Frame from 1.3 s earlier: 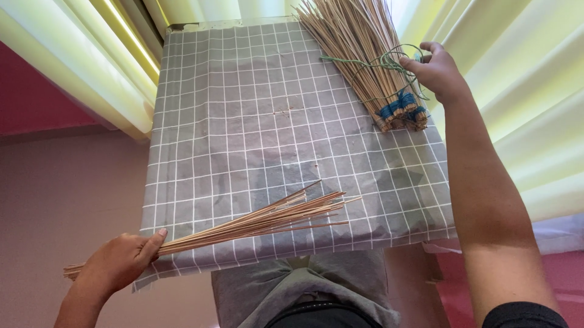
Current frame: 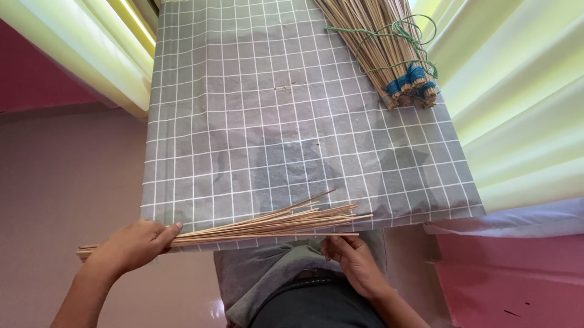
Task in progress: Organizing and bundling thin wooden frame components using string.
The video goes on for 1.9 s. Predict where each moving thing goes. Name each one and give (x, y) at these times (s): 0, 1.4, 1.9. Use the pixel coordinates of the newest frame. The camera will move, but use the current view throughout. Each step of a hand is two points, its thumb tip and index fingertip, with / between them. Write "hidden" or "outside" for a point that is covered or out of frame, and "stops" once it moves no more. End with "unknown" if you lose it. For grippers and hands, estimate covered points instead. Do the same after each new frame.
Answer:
loose bunch of thin wooden sticks: (224, 233) (197, 238) (182, 193)
left hand: (177, 225)/(156, 258) (141, 236)/(128, 269) (126, 197)/(124, 229)

